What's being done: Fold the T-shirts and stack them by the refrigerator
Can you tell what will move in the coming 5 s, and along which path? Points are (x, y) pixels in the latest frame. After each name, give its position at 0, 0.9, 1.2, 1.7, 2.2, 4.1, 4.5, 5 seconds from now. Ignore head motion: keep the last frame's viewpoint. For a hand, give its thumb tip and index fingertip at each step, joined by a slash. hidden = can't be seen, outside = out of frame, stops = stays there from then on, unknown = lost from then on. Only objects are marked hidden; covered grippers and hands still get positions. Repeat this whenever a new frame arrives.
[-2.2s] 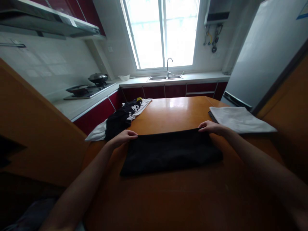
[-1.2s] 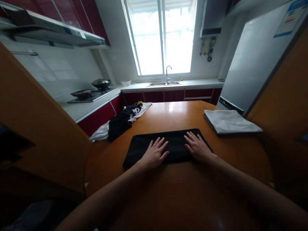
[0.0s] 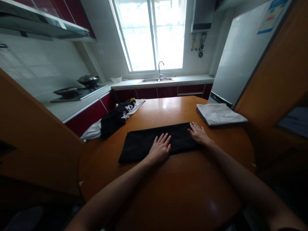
plain black folded T-shirt: (163, 140) (163, 140) (163, 140) (163, 140) (163, 140) (176, 140) (177, 139) (179, 139)
left hand: (170, 145)/(171, 136) (171, 145)/(171, 136) (171, 145)/(171, 137) (153, 142)/(151, 134) (141, 143)/(138, 136) (174, 136)/(171, 130) (173, 134)/(170, 128) (177, 138)/(174, 130)
right hand: (189, 129)/(190, 123) (194, 128)/(194, 122) (180, 131)/(181, 124) (180, 132)/(181, 126) (180, 132)/(181, 126) (197, 122)/(196, 123) (196, 120)/(191, 119) (192, 118)/(188, 116)

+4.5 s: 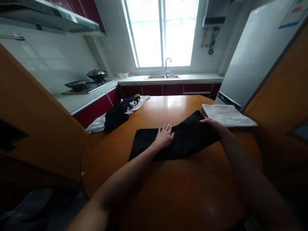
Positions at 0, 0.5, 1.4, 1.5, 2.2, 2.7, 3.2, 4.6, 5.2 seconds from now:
plain black folded T-shirt: (178, 140) (181, 140) (179, 141) (179, 141) (163, 143) (156, 145) (154, 143) (152, 144) (155, 144)
left hand: (175, 133)/(173, 127) (178, 138)/(176, 130) (173, 133)/(170, 125) (172, 133)/(171, 125) (160, 116)/(164, 116) (150, 133)/(151, 123) (150, 133)/(152, 124) (138, 139)/(139, 128) (153, 140)/(151, 131)
right hand: (200, 121)/(195, 120) (196, 119)/(192, 116) (196, 121)/(193, 117) (196, 121)/(194, 117) (163, 119)/(163, 115) (161, 134)/(159, 127) (168, 159)/(163, 142) (170, 160)/(162, 148) (164, 149)/(161, 138)

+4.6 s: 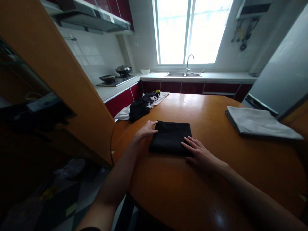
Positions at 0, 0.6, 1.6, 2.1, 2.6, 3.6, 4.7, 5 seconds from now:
plain black folded T-shirt: (171, 137) (175, 138) (169, 138) (171, 138) (171, 138) (173, 138) (237, 121) (268, 111)
left hand: (158, 131)/(159, 121) (171, 134)/(170, 125) (157, 123)/(156, 119) (166, 128)/(165, 122) (157, 124)/(155, 121) (161, 131)/(157, 128) (209, 114)/(208, 110) (237, 107)/(240, 102)
right hand: (188, 156)/(181, 143) (184, 144)/(181, 133) (169, 140)/(168, 130) (171, 136)/(172, 127) (192, 123)/(191, 124) (187, 136)/(190, 135) (249, 122)/(251, 121) (288, 110)/(293, 108)

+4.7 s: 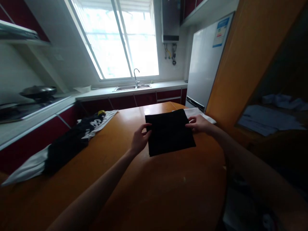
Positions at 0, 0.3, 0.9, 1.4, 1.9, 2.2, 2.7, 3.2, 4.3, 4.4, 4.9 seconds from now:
plain black folded T-shirt: (170, 132) (190, 115) (194, 116) (194, 117) (192, 117) (191, 117) (194, 118) stops
left hand: (152, 130)/(151, 125) (175, 114)/(176, 109) (181, 114)/(181, 111) (182, 115)/(181, 113) (182, 116)/(181, 113) (182, 113)/(182, 110) (183, 113)/(183, 110) (194, 124)/(191, 117) (133, 146)/(135, 142) (135, 148)/(137, 143) (138, 153)/(138, 145)
right hand: (184, 126)/(185, 124) (203, 108)/(205, 106) (199, 110)/(202, 107) (198, 113)/(201, 110) (193, 110)/(193, 107) (192, 109)/(193, 107) (182, 123)/(184, 117) (203, 118)/(206, 115) (156, 121)/(159, 116) (146, 134)/(151, 126) (143, 151)/(145, 143)

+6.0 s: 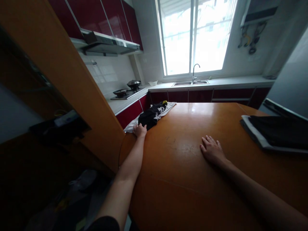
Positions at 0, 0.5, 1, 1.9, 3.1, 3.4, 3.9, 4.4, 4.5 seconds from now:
black T-shirt with white print: (151, 115) (153, 115) (163, 118) (168, 122) (197, 128) (197, 130) (196, 147) (197, 153) (198, 154)
crumpled white T-shirt: (131, 126) (131, 126) (131, 126) (138, 126) (141, 125) (140, 126) (141, 123) stops
left hand: (146, 126)/(143, 124) (145, 120)/(147, 118) (182, 130)/(187, 129) (151, 126)/(152, 123) (163, 120)/(166, 118) (161, 118)/(162, 115) (158, 115)/(157, 114) (169, 112)/(169, 109) (170, 112)/(171, 109)
right hand: (201, 145)/(203, 138) (201, 145)/(203, 139) (201, 144)/(202, 138) (176, 142)/(175, 132) (196, 143)/(195, 136) (188, 141)/(187, 136) (222, 140)/(219, 146) (218, 146)/(216, 140) (219, 146)/(217, 140)

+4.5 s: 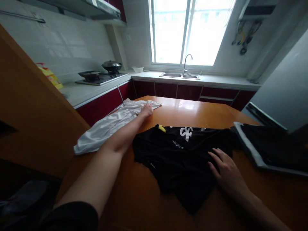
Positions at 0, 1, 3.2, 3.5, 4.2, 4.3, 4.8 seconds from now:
black T-shirt with white print: (182, 160) (178, 175) (172, 153) stops
left hand: (154, 110)/(155, 106) (177, 163)/(184, 154) (163, 103)/(162, 101) unknown
right hand: (210, 162)/(207, 152) (212, 172)/(206, 162) (208, 112)/(209, 108) (210, 109)/(211, 103) (199, 113)/(201, 112) (196, 115)/(200, 113) (183, 156)/(185, 155)

